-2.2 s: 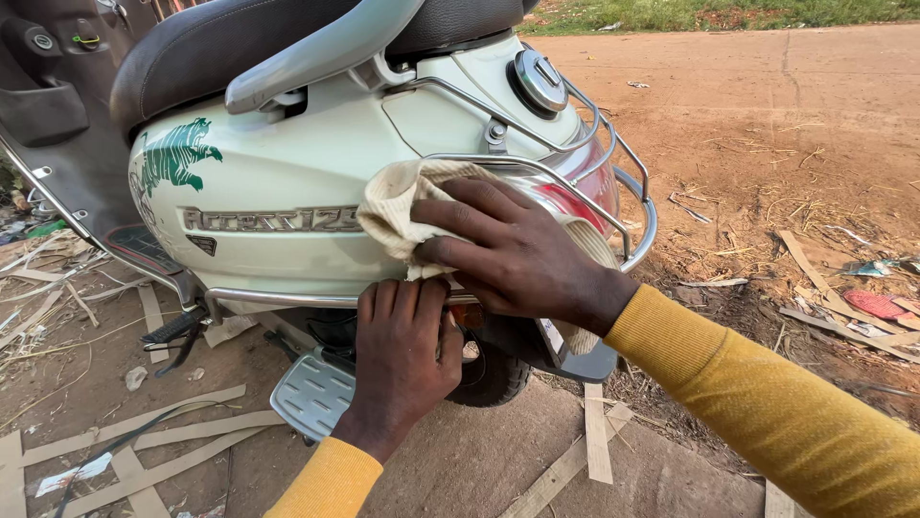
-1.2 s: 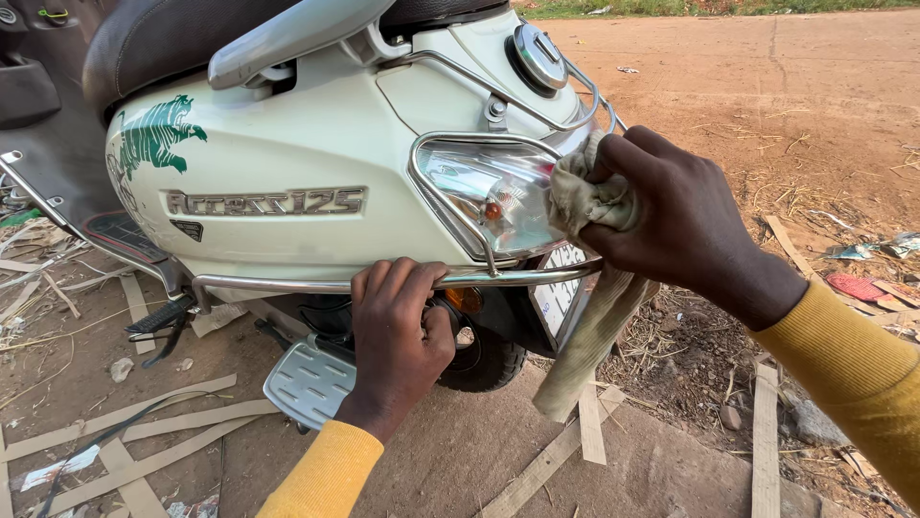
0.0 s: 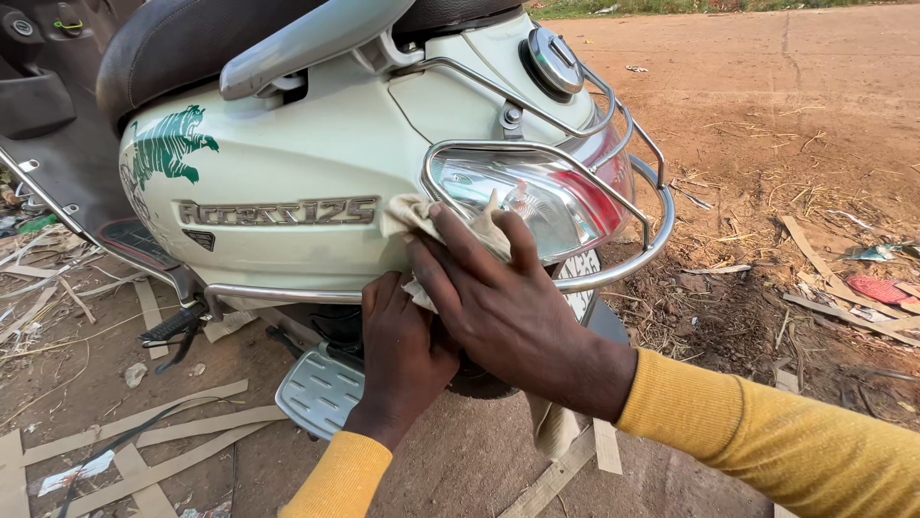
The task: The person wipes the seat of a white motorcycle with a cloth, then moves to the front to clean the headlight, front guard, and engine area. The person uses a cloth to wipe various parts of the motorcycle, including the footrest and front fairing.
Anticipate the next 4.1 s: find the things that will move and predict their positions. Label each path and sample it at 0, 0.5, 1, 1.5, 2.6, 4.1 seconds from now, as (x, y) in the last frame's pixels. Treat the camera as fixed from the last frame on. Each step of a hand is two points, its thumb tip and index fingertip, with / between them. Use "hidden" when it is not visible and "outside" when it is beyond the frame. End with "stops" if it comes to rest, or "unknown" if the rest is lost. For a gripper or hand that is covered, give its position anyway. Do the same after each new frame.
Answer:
cream ribbed cloth: (453, 245) (508, 295) (529, 259) (616, 275) (573, 341) (646, 396)
left hand: (452, 313)/(442, 285) (432, 323)/(450, 281) (429, 333)/(443, 282) (427, 333)/(440, 282) (460, 312)/(444, 294) (478, 302)/(448, 318)
right hand: (440, 313)/(415, 240) (515, 344)/(477, 307) (484, 209)/(437, 170) (600, 281)/(580, 219) (518, 288)/(502, 256) (602, 303)/(601, 278)

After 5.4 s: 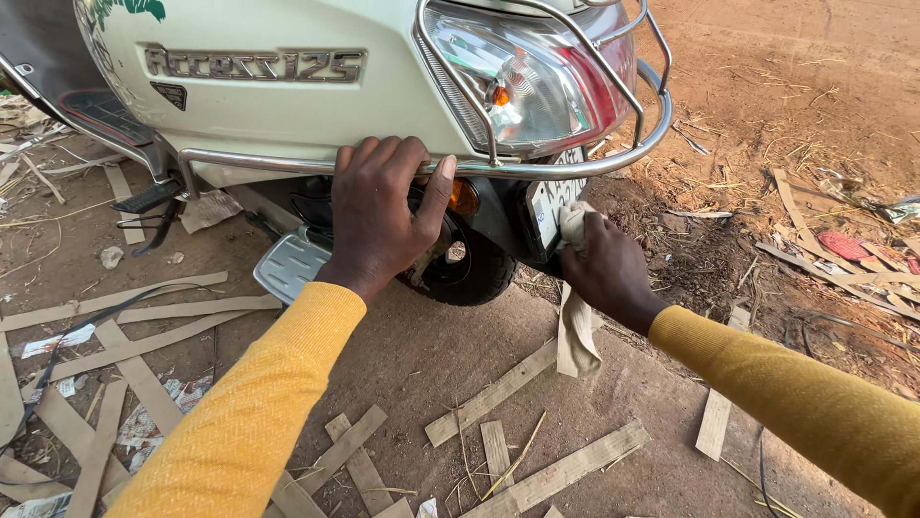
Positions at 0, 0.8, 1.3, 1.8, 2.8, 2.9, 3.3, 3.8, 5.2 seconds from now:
cream ribbed cloth: (576, 281) (603, 296) (533, 300) (498, 327) (252, 323) (275, 311) (312, 283) (261, 256) (317, 307)
left hand: (450, 163)/(425, 177) (447, 163)/(420, 178) (447, 160)/(420, 176) (471, 329)/(459, 267) (235, 286)/(247, 285) (229, 263)/(225, 257) (316, 263)/(291, 255) (261, 266)/(230, 245) (309, 298)/(304, 309)
right hand: (570, 250)/(584, 234) (583, 262)/(581, 239) (521, 300)/(512, 280) (481, 299)/(479, 267) (416, 376)/(413, 355) (412, 370)/(410, 350) (435, 368)/(435, 351) (455, 385)/(453, 369) (426, 406)/(424, 390)

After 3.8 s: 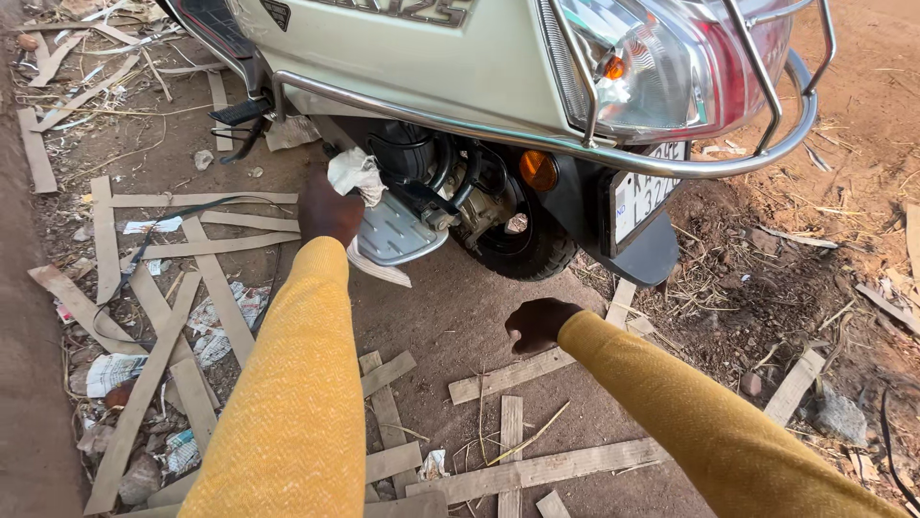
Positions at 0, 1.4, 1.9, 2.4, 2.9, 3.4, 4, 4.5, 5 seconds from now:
cream ribbed cloth: (356, 187) (396, 247) (409, 262) (405, 269) (401, 269) (404, 269) (400, 247) (400, 239) (379, 249)
silver folding footrest plate: (394, 226) (387, 201) (389, 214) (389, 214) (393, 222) (374, 210) stops
left hand: (355, 197)/(331, 171) (390, 237)/(384, 247) (391, 252)/(400, 250) (391, 254)/(400, 255) (401, 260)/(403, 251) (405, 261)/(406, 261) (397, 254)/(395, 253) (389, 235)/(388, 228) (382, 211)/(384, 228)
right hand: (515, 353)/(515, 338) (484, 366)/(483, 350) (447, 348)/(430, 334) (482, 144)/(481, 138) (409, 283)/(407, 277) (431, 305)/(439, 293) (412, 245)/(419, 232) (401, 248)/(408, 233) (403, 262)/(406, 245)

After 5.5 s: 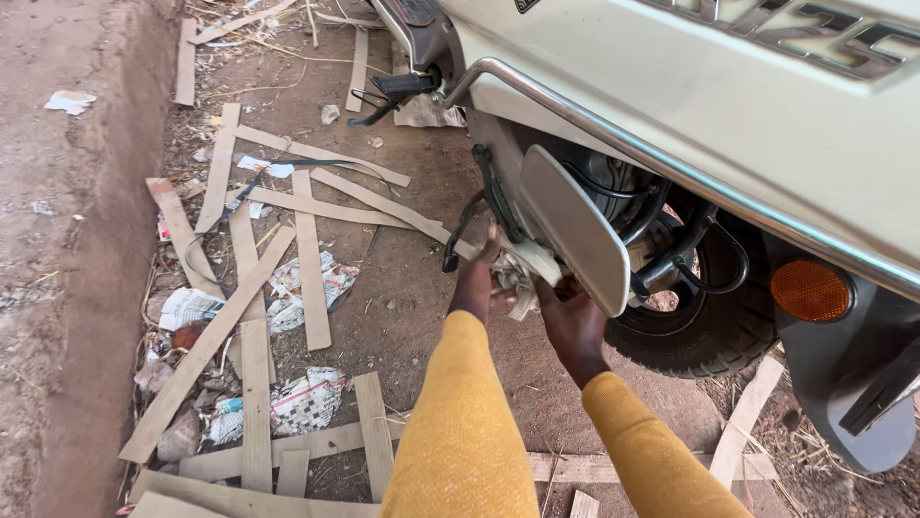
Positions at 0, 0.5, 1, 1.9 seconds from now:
cream ribbed cloth: (523, 270) (522, 298) (527, 282) (522, 269)
left hand: (509, 235)/(516, 251) (528, 286)/(530, 290) (523, 263)/(529, 251) (534, 272)/(538, 253)
right hand: (536, 277)/(554, 268) (536, 290)/(535, 268) (544, 267)/(548, 256) (548, 285)/(543, 270)

